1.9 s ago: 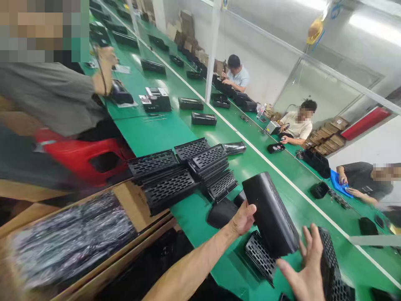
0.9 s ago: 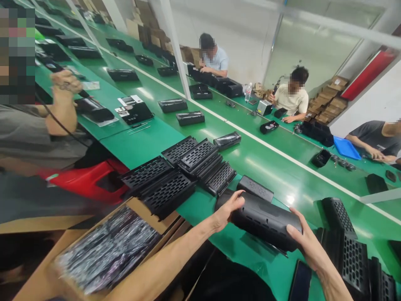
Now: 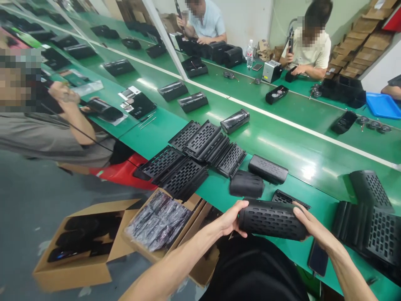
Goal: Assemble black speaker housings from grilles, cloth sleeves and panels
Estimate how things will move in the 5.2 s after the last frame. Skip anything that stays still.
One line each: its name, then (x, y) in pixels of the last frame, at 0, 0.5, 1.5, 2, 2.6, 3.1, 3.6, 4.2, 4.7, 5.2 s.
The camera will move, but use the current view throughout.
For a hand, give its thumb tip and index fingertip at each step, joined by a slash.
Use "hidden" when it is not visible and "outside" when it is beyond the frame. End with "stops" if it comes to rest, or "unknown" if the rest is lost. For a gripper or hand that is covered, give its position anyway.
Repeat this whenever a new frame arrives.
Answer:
black speaker housing with grille: (273, 220) (291, 208) (298, 237) (298, 234) (298, 239) (304, 231) (311, 201) (317, 165) (338, 165) (338, 165)
black cloth sleeve: hidden hidden hidden hidden hidden hidden hidden (245, 184) (249, 193) (284, 210)
left hand: (246, 201)/(251, 210) (253, 202)/(261, 193) (251, 234)/(253, 209) (256, 227)/(254, 208) (259, 218)/(259, 210) (262, 221)/(261, 205) (265, 207)/(260, 189) (249, 191)/(249, 193) (250, 199)/(247, 204) (265, 200)/(263, 199)
right hand: (296, 208)/(293, 202) (281, 233)/(287, 192) (299, 258)/(300, 230) (301, 244)/(299, 225) (306, 236)/(299, 229) (311, 239)/(305, 227) (317, 215)/(314, 205) (323, 172)/(326, 176) (252, 197)/(251, 191) (295, 209)/(295, 213)

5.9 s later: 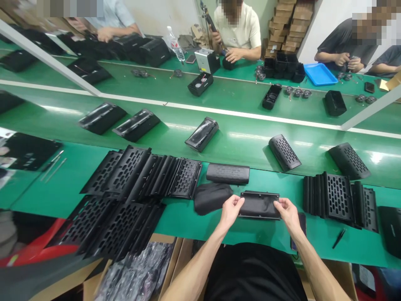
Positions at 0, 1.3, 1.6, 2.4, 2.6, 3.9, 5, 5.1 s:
black speaker body: (202, 134) (202, 134) (202, 134) (202, 134) (202, 134) (207, 132) (230, 211) (223, 216)
black perforated grille panel: (259, 205) (255, 216) (254, 216) (254, 217) (254, 218) hidden hidden hidden
black cloth sleeve: (259, 207) (255, 219) (254, 218) (254, 220) (254, 221) hidden hidden hidden
left hand: (244, 198)/(241, 205) (232, 214)/(231, 209) (232, 215)/(231, 208) (229, 220)/(230, 210) (228, 223)/(229, 211) unknown
right hand: (275, 201)/(277, 202) (275, 205)/(276, 205) (274, 206)/(276, 204) (276, 204)/(276, 203) (278, 203)/(278, 203) (201, 124)/(207, 135) (238, 217)/(241, 169) (238, 218)/(238, 172)

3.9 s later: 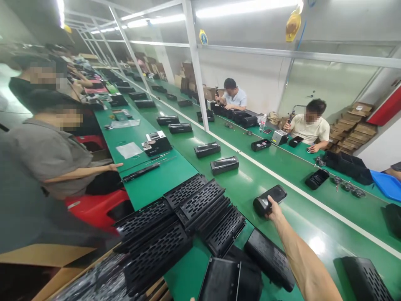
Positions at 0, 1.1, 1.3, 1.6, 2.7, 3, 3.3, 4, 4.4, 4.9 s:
black speaker body: (270, 201) outside outside outside outside outside outside outside outside outside
right hand: (268, 191)/(266, 201) outside/(336, 299) outside/(324, 297) outside/(326, 292) outside outside outside outside outside outside

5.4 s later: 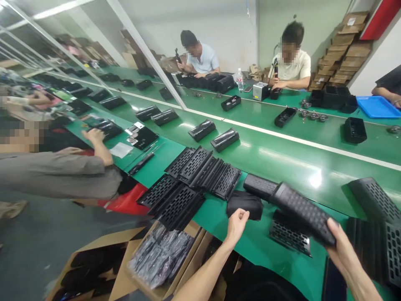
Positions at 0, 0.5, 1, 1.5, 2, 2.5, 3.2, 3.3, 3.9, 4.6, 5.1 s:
black speaker body: (304, 215) (340, 190) stops
black speaker body: (225, 140) (225, 140) (225, 140) (225, 140) (225, 140) (225, 140) (225, 140) (225, 140) (225, 140) (251, 136) (299, 205)
black perforated grille panel: (304, 212) (344, 189) stops
black perforated grille panel: (290, 234) (290, 234) (290, 234) (289, 231) (287, 235) (286, 239) (281, 235) (276, 231) (226, 217) (208, 229) (241, 217)
black cloth sleeve: (244, 205) (244, 204) (279, 231) (288, 234) (287, 237) (286, 241) (281, 237) (276, 232) (225, 218) (208, 231) (241, 218)
left hand: (248, 212)/(248, 217) (249, 210)/(249, 214) (270, 224)/(268, 228) (272, 223)/(270, 228) (266, 228)/(264, 225) (265, 229)/(261, 226) (258, 224)/(257, 221) (250, 216)/(253, 215) (203, 218)/(228, 208) (188, 229)/(216, 215) (220, 207)/(253, 203)
right hand: (324, 217)/(321, 213) (327, 188)/(336, 191) (286, 227)/(289, 236) (306, 238)/(309, 241) (305, 233)/(305, 238) (308, 237)/(308, 241) (302, 233)/(303, 237) (304, 231)/(302, 237) (257, 169)/(260, 172) (249, 132)/(248, 135) (296, 203)/(297, 179)

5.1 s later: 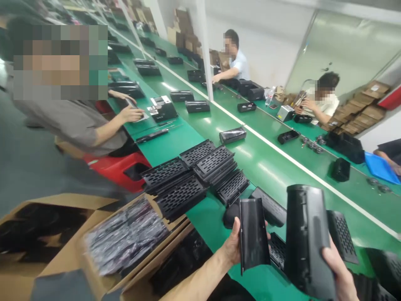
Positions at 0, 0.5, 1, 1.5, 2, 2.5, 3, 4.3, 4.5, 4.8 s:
black speaker body: (308, 241) (282, 267) (277, 260) (304, 260) outside (304, 286) (306, 282) outside (315, 296) (312, 249)
black perforated grille panel: (254, 234) (253, 278) (290, 276) (333, 274) outside outside outside outside (328, 294) (317, 246)
left hand: (235, 216)/(266, 223) (260, 246)/(291, 238) (261, 232)/(284, 228) (267, 227)/(285, 207) (277, 240)/(283, 188) (258, 258)/(272, 212) (261, 269)/(265, 222) (266, 286)/(265, 250) (268, 289)/(266, 246) (256, 229)/(250, 222)
right hand: (317, 241)/(314, 214) (282, 271)/(304, 226) (283, 266)/(299, 226) (296, 280)/(338, 272) outside/(389, 296) (316, 292)/(317, 251) outside/(325, 259) outside/(307, 289) outside/(306, 290) (318, 263)/(312, 251)

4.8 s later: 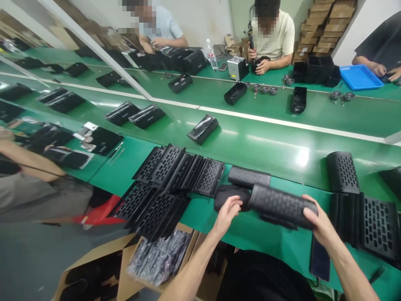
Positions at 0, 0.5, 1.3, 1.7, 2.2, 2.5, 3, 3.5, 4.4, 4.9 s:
black speaker body: (283, 207) (298, 153) (321, 162) stops
black perforated grille panel: (283, 204) (300, 152) (325, 161) stops
black perforated grille panel: (278, 222) (278, 222) (278, 222) (278, 222) (278, 222) (277, 214) (276, 214) (277, 215) (278, 229) (277, 233)
black cloth sleeve: (231, 197) (233, 197) (270, 217) (270, 219) (280, 215) (277, 216) (276, 216) (277, 217) (279, 235) (277, 238)
left hand: (241, 204)/(239, 199) (239, 203)/(240, 207) (263, 210)/(259, 206) (262, 212)/(261, 210) (272, 208)/(271, 207) (262, 206)/(261, 201) (267, 206)/(263, 199) (265, 203)/(261, 200) (263, 218)/(260, 216) (259, 226)/(259, 216)
right hand: (303, 208)/(301, 197) (309, 162)/(315, 163) (291, 216)/(293, 218) (277, 217)/(278, 218) (292, 220)/(297, 215) (293, 216)/(298, 214) (289, 212)/(296, 210) (293, 216)/(295, 214) (300, 227)/(302, 234) (302, 232)/(303, 236)

